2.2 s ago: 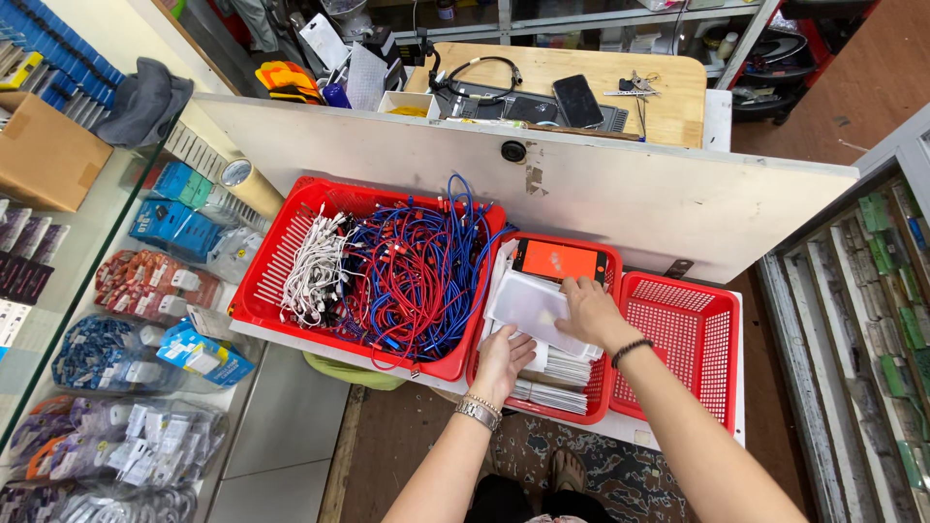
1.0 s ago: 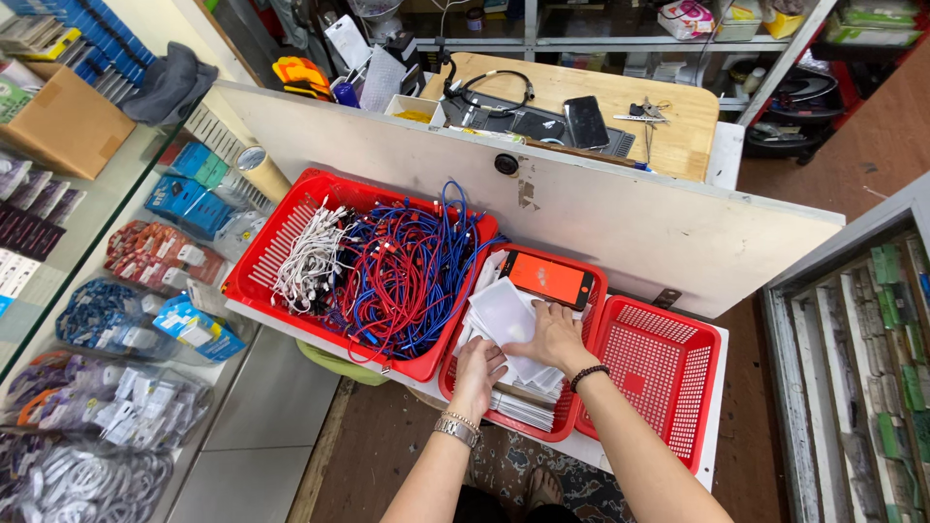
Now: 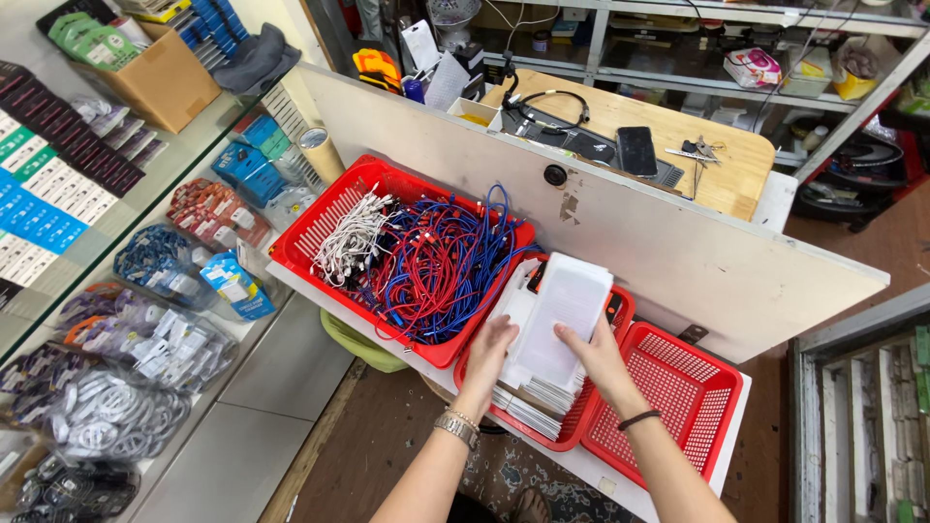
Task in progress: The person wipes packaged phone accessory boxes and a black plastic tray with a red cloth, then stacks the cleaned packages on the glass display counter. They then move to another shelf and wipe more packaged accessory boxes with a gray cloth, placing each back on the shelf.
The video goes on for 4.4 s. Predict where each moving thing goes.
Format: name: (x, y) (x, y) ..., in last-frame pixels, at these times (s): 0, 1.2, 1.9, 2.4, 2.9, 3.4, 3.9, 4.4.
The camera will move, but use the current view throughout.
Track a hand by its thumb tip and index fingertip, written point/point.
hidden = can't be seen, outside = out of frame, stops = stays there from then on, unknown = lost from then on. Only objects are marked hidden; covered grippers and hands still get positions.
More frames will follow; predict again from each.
stack of white flat packets: (555, 323) (401, 267) (425, 253) (392, 258) (291, 283) (458, 268) (438, 263) (438, 263)
left hand: (512, 330)/(510, 318) (398, 254)/(414, 252) (402, 234)/(428, 236) (378, 235)/(376, 226) (292, 265)/(285, 257) (376, 268)/(389, 268) (334, 296)/(348, 289) (212, 321)/(229, 314)
right hand: (561, 330)/(571, 306) (424, 281)/(426, 271) (440, 264)/(445, 247) (458, 232)/(435, 244) (329, 268)/(343, 241) (459, 262)/(469, 239) (336, 273)/(331, 255) (215, 311)/(211, 301)

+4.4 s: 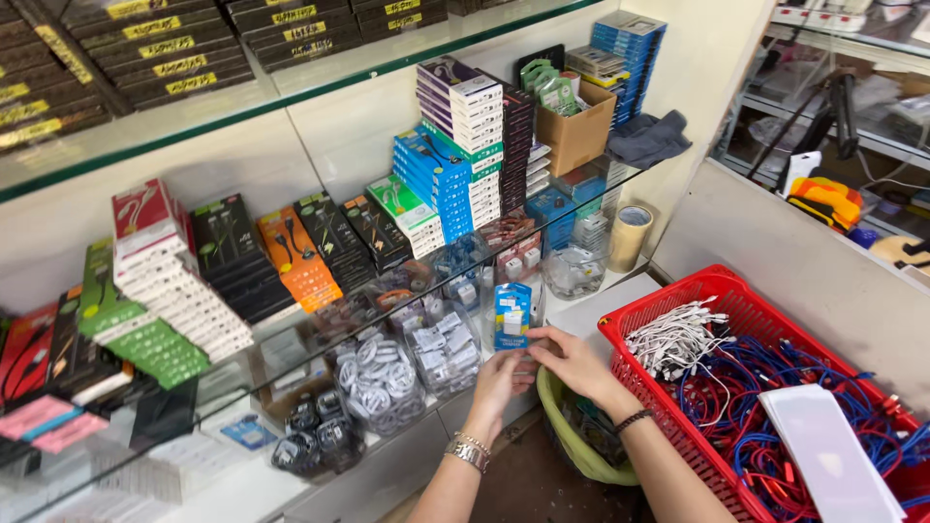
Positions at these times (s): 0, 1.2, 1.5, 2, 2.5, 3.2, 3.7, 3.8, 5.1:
dark gray cloth: (648, 138) (648, 138) (650, 140) (537, 198) (528, 235) (377, 346) (464, 304) (492, 269) (283, 339)
left hand: (515, 356)/(525, 354) (534, 254)/(542, 259) (519, 247)/(525, 249) (511, 218)/(518, 215) (379, 301)/(393, 297) (340, 324)/(355, 319) (432, 301)/(443, 292) (417, 302)/(425, 293) (261, 346)/(265, 336)
right hand: (535, 353)/(528, 339) (612, 218)/(618, 194) (607, 192)/(608, 178) (528, 226)/(537, 189) (499, 244)/(512, 215) (408, 329)/(404, 316) (487, 287)/(489, 249) (515, 256)/(524, 223) (313, 385)/(301, 351)

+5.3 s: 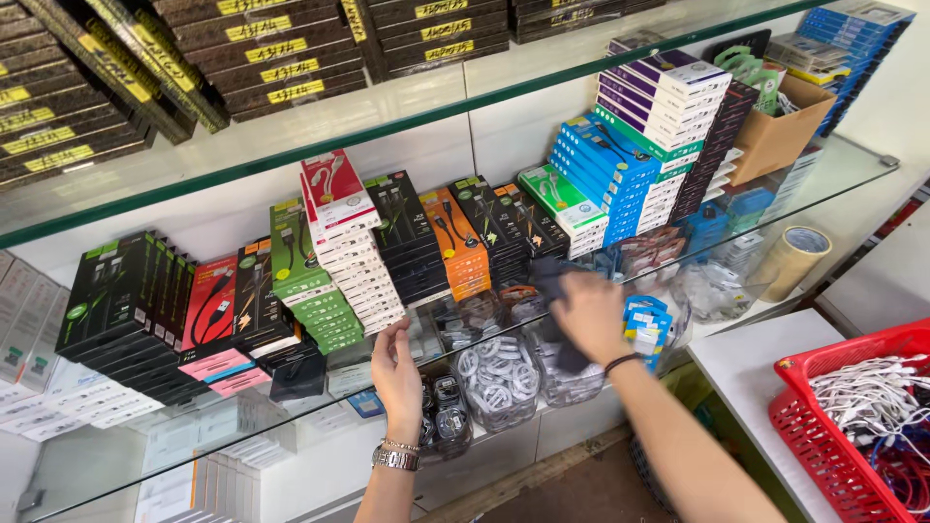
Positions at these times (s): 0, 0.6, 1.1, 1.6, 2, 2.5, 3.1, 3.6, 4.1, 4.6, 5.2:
dark gray cloth: (564, 298) (455, 349) (515, 345) (400, 376) (603, 324) (645, 333) (673, 299) (648, 300) (632, 308) (684, 324) (653, 301)
green and white cable box: (561, 198) (561, 198) (561, 198) (561, 198) (561, 198) (561, 198) (556, 195) (620, 266) (623, 260) (690, 250) (702, 214)
left hand: (400, 331)/(406, 323) (373, 347)/(371, 332) (335, 378)/(348, 368) (309, 386)/(308, 373) (389, 360)/(396, 350) (556, 249)/(561, 254) (532, 221)/(538, 229) (611, 324)/(583, 324) (596, 326)/(574, 308) (626, 274)/(620, 278) (633, 245)/(618, 236)
right hand: (553, 307)/(558, 284) (439, 400)/(419, 362) (426, 350)/(432, 311) (381, 415)/(346, 366) (608, 330)/(625, 314) (679, 304)/(673, 297) (690, 268)/(681, 258) (666, 269)/(641, 276) (599, 328)/(602, 283) (728, 282)/(696, 284) (683, 253)/(658, 251)

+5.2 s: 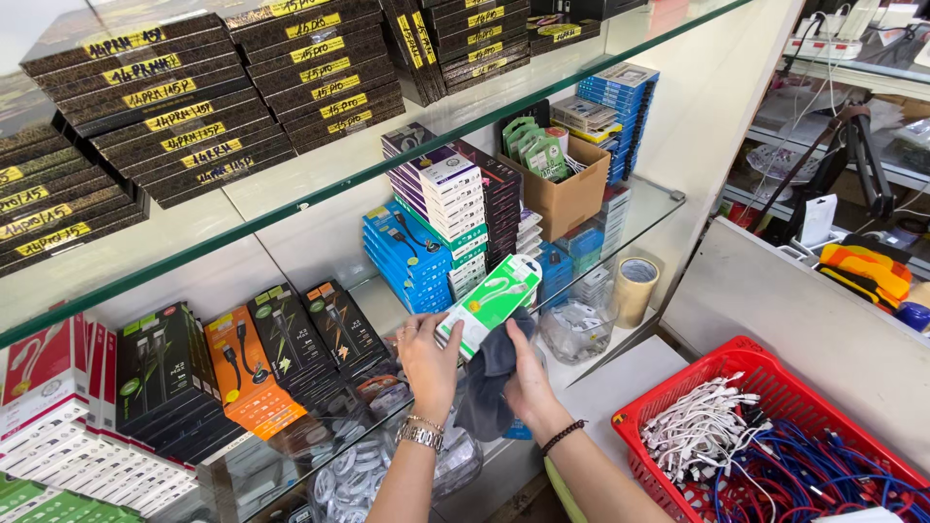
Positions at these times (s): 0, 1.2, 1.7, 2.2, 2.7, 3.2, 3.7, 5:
dark gray cloth: (493, 378) (486, 364) (505, 372) (483, 426) (491, 398) (578, 374) (588, 326) (510, 322)
green and white cable box: (491, 301) (452, 340) (460, 392) (406, 364) (415, 339) (598, 276) (574, 244) (574, 244)
green and white cable box: hidden (490, 299) (490, 299) (490, 299) (490, 299) (490, 299) (492, 297) (480, 386)
left hand: (459, 327)/(445, 318) (440, 335)/(482, 323) (482, 387)/(474, 359) (416, 344)/(408, 330) (407, 319)/(404, 309) (485, 316)/(467, 292) (488, 333)/(458, 299) (477, 368)/(475, 358)
right hand: (508, 326)/(493, 321) (469, 385)/(481, 334) (491, 329)/(490, 313) (475, 391)/(476, 371) (482, 407)/(493, 370) (600, 307)/(603, 300) (594, 279)/(592, 278) (504, 301)/(498, 301)

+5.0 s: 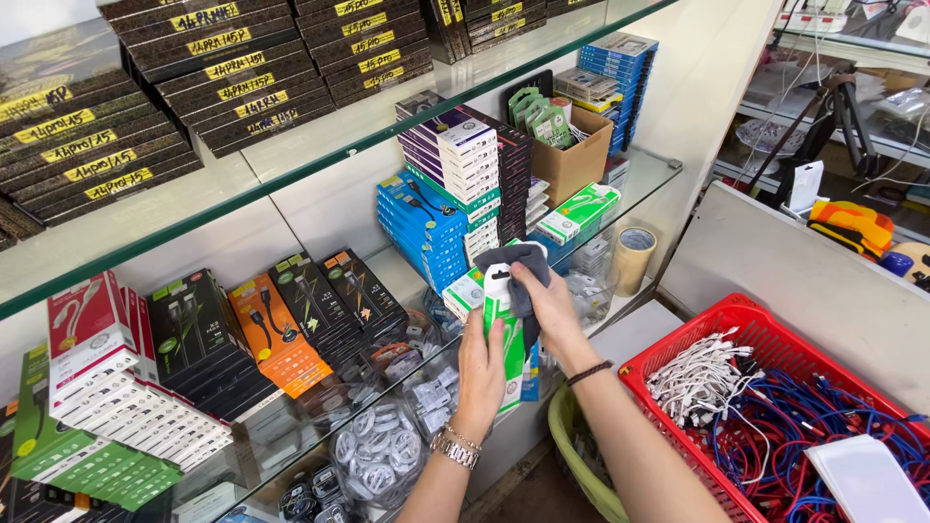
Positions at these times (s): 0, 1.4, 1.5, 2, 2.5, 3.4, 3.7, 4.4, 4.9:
dark gray cloth: (522, 283) (571, 274) (575, 270) (542, 344) (484, 296) (509, 315) (537, 300) (546, 305) (592, 328)
green and white cable box: (503, 334) (586, 200) stops
green and white cable box: (465, 293) (502, 271) (502, 271) (524, 308) (500, 357) (483, 308) (494, 336) (486, 265) (600, 232)
green and white cable box: hidden hidden hidden (491, 275) (491, 275) (491, 275) (491, 275) (491, 275) (511, 263)
left hand: (495, 323)/(492, 315) (501, 308)/(490, 270) (499, 307)/(486, 267) (515, 300)/(498, 282) (461, 309)/(486, 302) (492, 324)/(481, 300) (497, 333)/(488, 313) (486, 271)/(469, 258) (521, 291)/(503, 261)
right hand: (516, 263)/(509, 265) (580, 227)/(594, 227) (583, 227)/(596, 229) (537, 294)/(540, 272) (478, 321)/(487, 274) (507, 277)/(508, 252) (534, 261)/(527, 250) (524, 328)/(530, 279) (602, 264)/(604, 256)

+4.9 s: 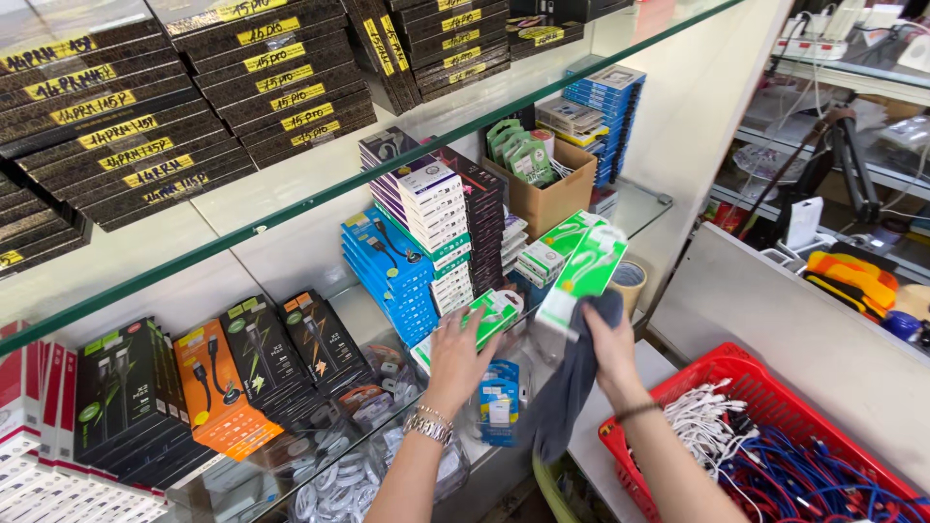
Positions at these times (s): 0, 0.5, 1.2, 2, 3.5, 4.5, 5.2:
dark gray cloth: (574, 375) (561, 325) (484, 386) (494, 345) (561, 292) (536, 250) (447, 368)
green and white cable box: (581, 276) (564, 236) (564, 236) (564, 236) hidden hidden hidden
green and white cable box: (472, 325) (484, 313) (461, 395) (444, 371) (575, 223) stops
left hand: (496, 336)/(479, 303) (499, 366)/(460, 317) (437, 358)/(472, 353) (447, 365)/(440, 349) (439, 291)/(409, 267) (358, 263)/(334, 264) (335, 395)/(343, 384)
right hand: (585, 307)/(588, 296) (570, 295)/(568, 287) (463, 398)/(465, 338) (483, 337)/(481, 325) (574, 238)/(586, 233) (525, 198)/(519, 193) (420, 399)/(423, 362)

